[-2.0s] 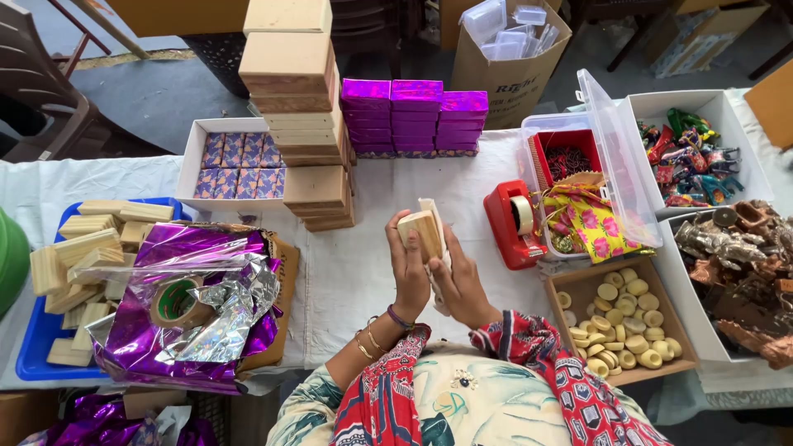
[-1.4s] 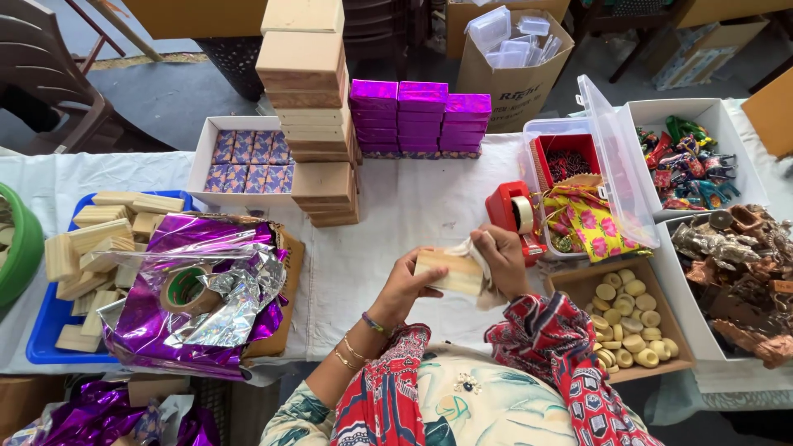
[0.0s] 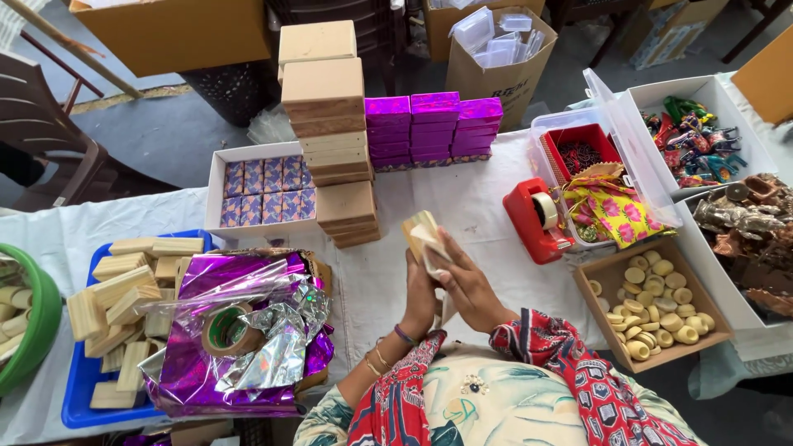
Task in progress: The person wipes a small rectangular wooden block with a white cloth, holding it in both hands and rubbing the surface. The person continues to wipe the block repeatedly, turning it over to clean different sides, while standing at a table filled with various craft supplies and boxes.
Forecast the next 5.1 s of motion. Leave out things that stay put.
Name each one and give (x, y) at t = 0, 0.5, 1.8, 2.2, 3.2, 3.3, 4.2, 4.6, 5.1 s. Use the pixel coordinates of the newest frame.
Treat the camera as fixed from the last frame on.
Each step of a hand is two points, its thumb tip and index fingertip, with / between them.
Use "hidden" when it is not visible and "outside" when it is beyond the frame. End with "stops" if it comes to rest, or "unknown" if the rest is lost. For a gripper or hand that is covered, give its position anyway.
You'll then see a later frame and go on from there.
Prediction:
small rectangular wooden block: (420, 238) (417, 247) (397, 226) (440, 257) (444, 252) (449, 249) (431, 241) (449, 252) (449, 255)
white cloth: (434, 254) (438, 295) (444, 345) (485, 284) (528, 223) (481, 251) (435, 277) stops
left hand: (429, 256)/(431, 242) (422, 262)/(420, 257) (395, 235)/(383, 218) (433, 251)/(421, 241) (437, 249)/(422, 240) (438, 251)/(426, 243) (408, 236)/(416, 212) (427, 240)/(440, 221) (432, 246)/(454, 247)
right hand: (441, 274)/(427, 249) (442, 263)/(441, 232) (462, 356)/(435, 346) (475, 280)/(476, 266) (540, 211)/(553, 196) (474, 251)/(483, 239) (449, 275)/(445, 269) (452, 275)/(450, 264) (452, 280)/(447, 270)

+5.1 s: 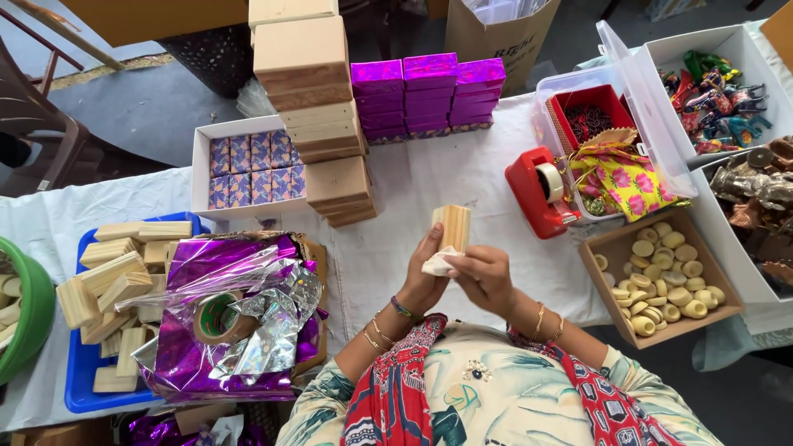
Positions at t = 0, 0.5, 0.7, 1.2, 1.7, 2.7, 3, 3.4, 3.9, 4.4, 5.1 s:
small rectangular wooden block: (451, 234) (467, 257) (455, 234) (460, 237) (463, 243) (454, 230) (455, 231) (456, 236) (463, 228) (462, 227) (456, 230)
white cloth: (441, 263) (464, 219) (448, 255) (454, 241) (456, 209) (480, 239) (448, 232) (464, 221) (448, 231) (449, 233) (465, 216)
left hand: (433, 225)/(456, 225) (452, 234)/(476, 239) (436, 223)/(463, 230) (442, 225)/(469, 233) (445, 227)/(468, 227) (452, 246)/(438, 229) (452, 250)/(447, 229) (459, 249)/(452, 231) (449, 250)/(451, 224) (454, 251)/(451, 225) (458, 244)/(453, 219)
right hand: (454, 263)/(448, 253) (468, 227)/(466, 222) (462, 257)/(462, 250) (468, 249)/(466, 241) (471, 212)/(466, 210) (484, 215)/(479, 210) (457, 241)/(453, 225) (463, 231)/(459, 222) (448, 245)/(442, 234) (450, 246)/(446, 237) (463, 232)/(457, 221)

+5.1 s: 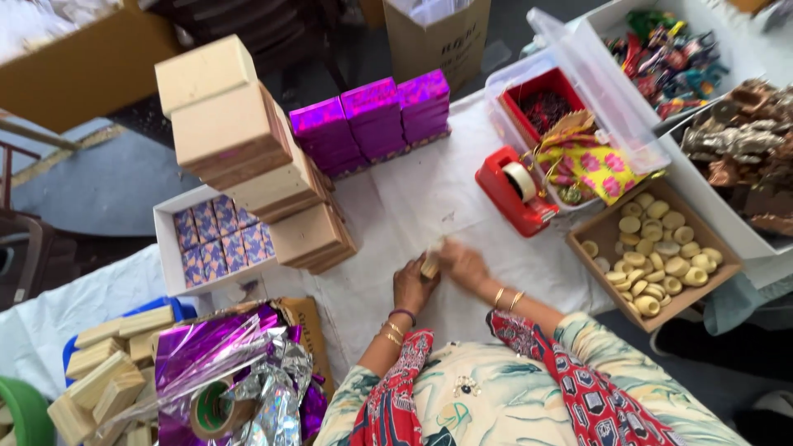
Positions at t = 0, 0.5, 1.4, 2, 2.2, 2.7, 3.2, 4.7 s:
white cloth: (437, 247) (429, 264) (446, 256) (438, 266) (441, 265) (464, 245) (474, 277) (428, 278)
right hand: (440, 262)/(431, 253) (445, 277)/(427, 261) (455, 271)/(435, 256) (455, 274)/(435, 256) (451, 282)/(432, 272) (472, 257)/(451, 241) (475, 267)/(468, 243) (441, 295)/(422, 272)

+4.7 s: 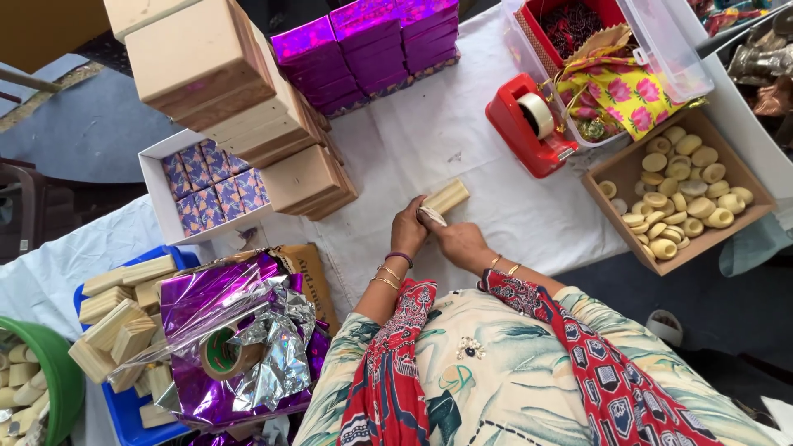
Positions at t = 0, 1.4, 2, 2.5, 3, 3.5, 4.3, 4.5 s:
white cloth: (430, 216) (450, 194) (453, 194) (461, 190) (438, 211) (482, 222) (460, 196) (441, 215)
left hand: (430, 215)/(424, 193) (441, 222)/(431, 201) (439, 224)/(433, 204) (442, 222)/(432, 204) (439, 222)/(432, 207) (442, 220)/(432, 201) stops
right hand: (444, 233)/(424, 210) (455, 217)/(450, 185) (457, 217)/(440, 195) (463, 210)/(447, 187) (454, 220)/(439, 202) (485, 211)/(490, 179) (464, 219)/(452, 206) (458, 224)/(445, 208)

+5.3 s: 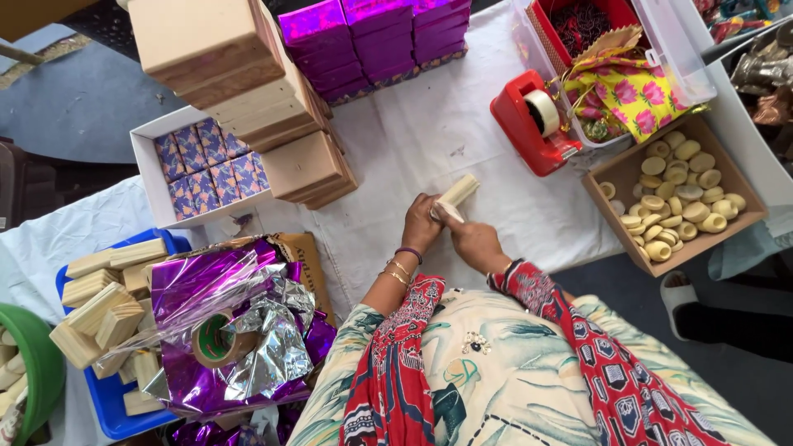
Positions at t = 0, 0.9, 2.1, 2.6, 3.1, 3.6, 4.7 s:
white cloth: (446, 212) (494, 187) (470, 185) (480, 187) (457, 207) (467, 202) (486, 193)
left hand: (445, 214)/(444, 196) (452, 222)/(448, 198) (450, 220)/(438, 196) (455, 227)/(443, 201) (455, 226)/(445, 202) (455, 226)/(444, 203) (463, 216)/(442, 193)
right hand: (458, 225)/(444, 207) (494, 198)/(490, 164) (476, 208)/(460, 180) (472, 217)/(465, 186) (464, 219)/(458, 189) (465, 222)/(449, 198) (481, 207)/(475, 182)

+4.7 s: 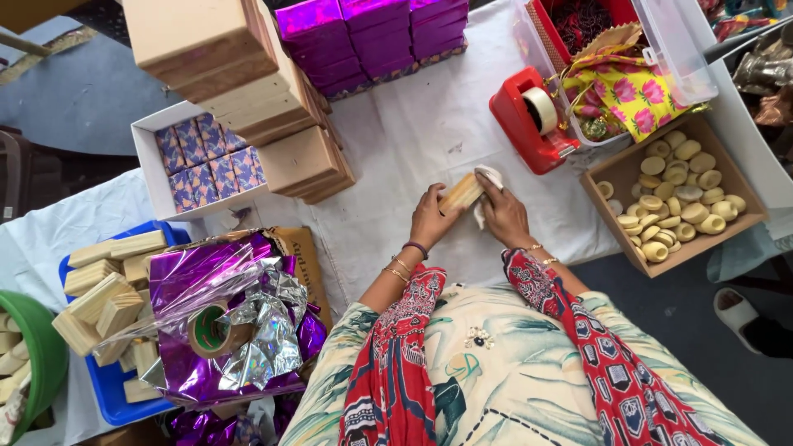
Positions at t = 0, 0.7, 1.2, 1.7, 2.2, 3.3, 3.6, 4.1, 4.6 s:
small rectangular wooden block: (461, 195) (437, 188) (452, 183) (440, 193) (446, 192) (447, 189) (461, 173) stops
white cloth: (487, 185) (452, 191) (428, 190) (449, 179) (461, 171) (455, 178) (437, 183) (446, 180) (438, 191)
left hand: (465, 208)/(443, 185) (439, 199)/(429, 184) (433, 198)/(429, 195) (442, 204)/(433, 189) (445, 205)/(435, 190) (447, 202)/(437, 188) (444, 192)/(438, 187) (453, 198)/(439, 189) (449, 202)/(439, 193)
right hand: (482, 199)/(476, 174) (453, 179)/(452, 166) (436, 196)/(431, 186) (445, 185)/(442, 179) (459, 175)/(456, 168) (451, 186)/(448, 175) (446, 189)/(439, 175) (452, 189)/(444, 173) (451, 196)/(440, 180)

